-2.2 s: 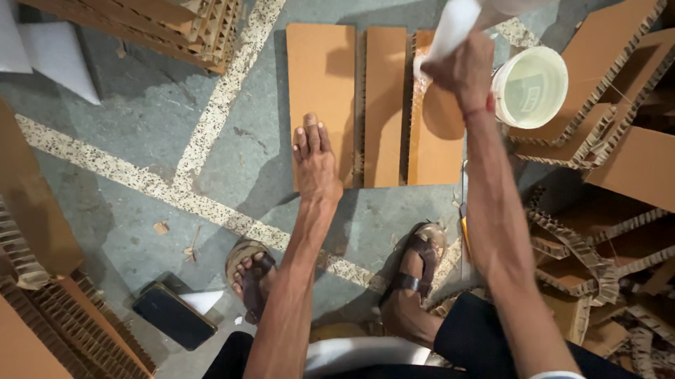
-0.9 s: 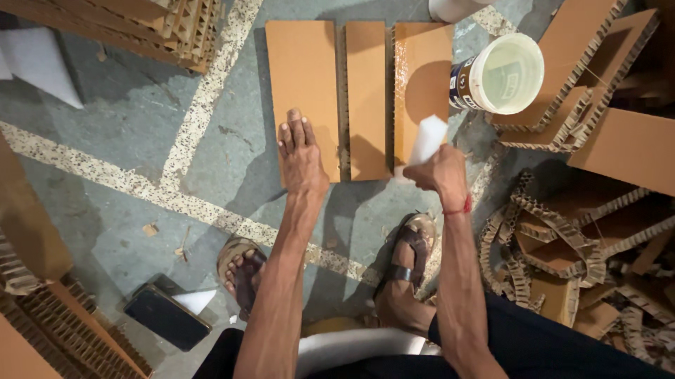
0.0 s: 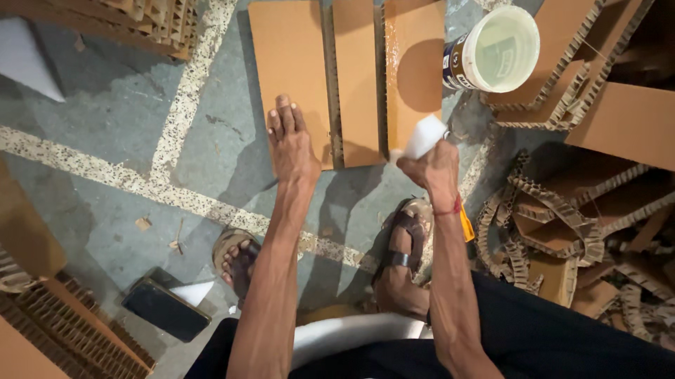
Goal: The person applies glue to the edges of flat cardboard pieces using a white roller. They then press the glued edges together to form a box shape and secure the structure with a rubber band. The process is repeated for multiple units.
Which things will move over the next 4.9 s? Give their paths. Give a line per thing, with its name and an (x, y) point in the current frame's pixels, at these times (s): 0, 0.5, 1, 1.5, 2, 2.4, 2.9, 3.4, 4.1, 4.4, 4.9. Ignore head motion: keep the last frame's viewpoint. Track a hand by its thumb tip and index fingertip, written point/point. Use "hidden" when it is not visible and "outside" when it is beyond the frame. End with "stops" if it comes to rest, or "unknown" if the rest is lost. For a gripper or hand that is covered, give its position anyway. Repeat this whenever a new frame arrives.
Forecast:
white foam glue applicator: (422, 139) (430, 132) (423, 39) outside outside (420, 59) (426, 128) (423, 73) (421, 129) (445, 113) (429, 143)
right hand: (401, 158)/(415, 141) (408, 145)/(420, 127) (403, 50)/(414, 48) outside (406, 16)/outside (402, 83)/(420, 73) (408, 152)/(416, 152) (407, 91)/(421, 80) (400, 142)/(419, 139) (416, 118)/(425, 109) (407, 163)/(418, 149)

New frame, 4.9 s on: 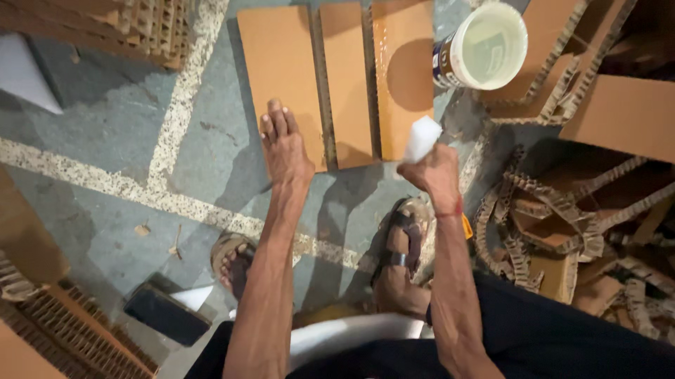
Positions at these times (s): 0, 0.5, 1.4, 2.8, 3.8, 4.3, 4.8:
white foam glue applicator: (421, 141) (525, 30) (554, 27) (427, 153) (412, 145) (407, 64) outside
right hand: (400, 163)/(411, 148) (489, 47)/(514, 24) (527, 42)/(528, 47) (406, 159)/(415, 146) (396, 132)/(403, 125) (387, 55)/(395, 53) outside

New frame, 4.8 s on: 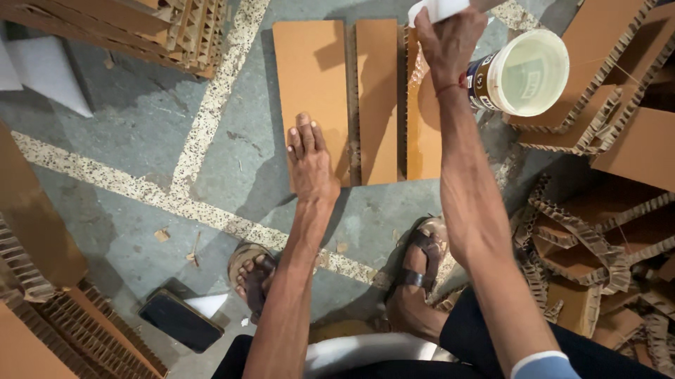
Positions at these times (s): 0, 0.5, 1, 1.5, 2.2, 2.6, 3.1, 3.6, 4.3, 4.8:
white foam glue applicator: (438, 7) (442, 27) (438, 151) (463, 46) (435, 86) (470, 34) (443, 30) (444, 134) (449, 154) (457, 168)
right hand: (417, 17)/(436, 22) (429, 52)/(439, 37) (421, 165)/(438, 161) (433, 52)/(446, 44) (427, 108)/(448, 86) (438, 42)/(446, 42) (429, 47)/(447, 49) (425, 153)/(444, 148) (426, 168)/(438, 153) (430, 184)/(438, 160)

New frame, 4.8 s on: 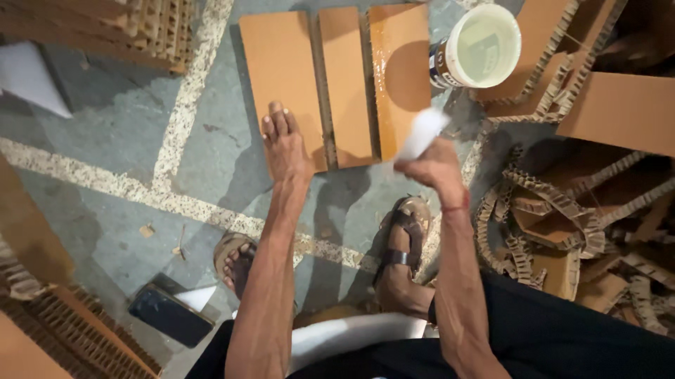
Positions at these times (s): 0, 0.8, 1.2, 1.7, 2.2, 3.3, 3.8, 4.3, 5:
white foam glue applicator: (421, 136) (499, 15) (548, 18) (487, 55) (364, 177) (327, 101) (312, 20) outside (345, 122)
left hand: (300, 152)/(283, 110) (300, 153)/(282, 109) (312, 161)/(291, 107) (317, 167)/(291, 119) (306, 165)/(293, 121) (322, 166)/(295, 125) (310, 163)/(298, 119) (307, 152)/(291, 112) (311, 162)/(296, 116)
right hand: (397, 154)/(403, 131) (471, 38)/(486, 20) (523, 27)/(524, 32) (469, 67)/(463, 67) (342, 175)/(351, 168) (307, 96)/(320, 97) (297, 20)/(317, 27) (290, 5)/(305, 9) (329, 142)/(342, 134)

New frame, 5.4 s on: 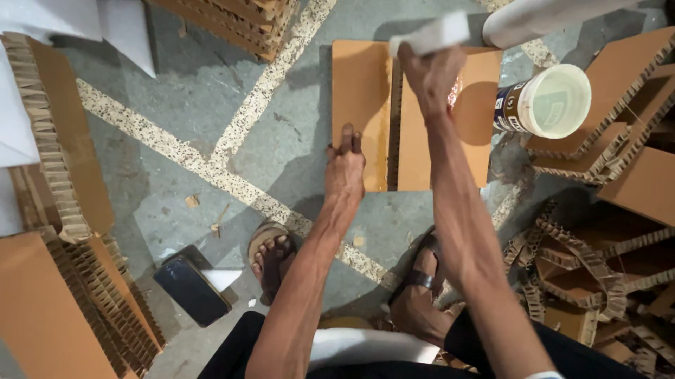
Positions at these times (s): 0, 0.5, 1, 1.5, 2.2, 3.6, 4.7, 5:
white foam glue applicator: (432, 36) (415, 71) (428, 36) (408, 66) (435, 32) (408, 203) (399, 81) (397, 48)
left hand: (351, 179)/(352, 131) (350, 180)/(351, 133) (349, 167)/(355, 130) (350, 171)/(354, 130) (352, 174)/(354, 130) (370, 187)/(351, 134) (348, 180)/(353, 137) (347, 174)/(353, 135)
right hand: (406, 48)/(416, 44) (391, 96)/(409, 89) (396, 50)/(403, 48) (393, 97)/(410, 96) (407, 43)/(416, 42) (385, 195)/(393, 195) (391, 28)/(400, 36) (394, 42)/(405, 50)

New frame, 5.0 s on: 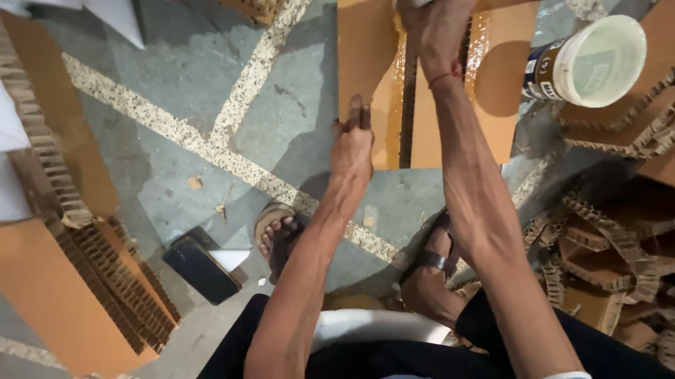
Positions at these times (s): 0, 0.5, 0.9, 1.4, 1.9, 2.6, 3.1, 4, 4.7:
white foam glue applicator: (415, 3) (414, 81) (428, 154) (409, 165) (427, 150) (408, 141) outside (433, 74) (432, 0)
left hand: (355, 148)/(363, 106) (358, 158)/(362, 110) (374, 157)/(363, 106) (369, 158)/(364, 106) (363, 148)/(361, 103) (368, 155)/(360, 104) (357, 142)/(362, 101) (363, 152)/(361, 99) (357, 147)/(363, 97)
right hand: outside/(424, 6) (394, 101)/(408, 104) (405, 163)/(415, 155) (397, 175)/(407, 167) (405, 160)/(419, 155) (387, 127)/(400, 127) outside (402, 84)/(419, 79) (405, 24)/(427, 10)

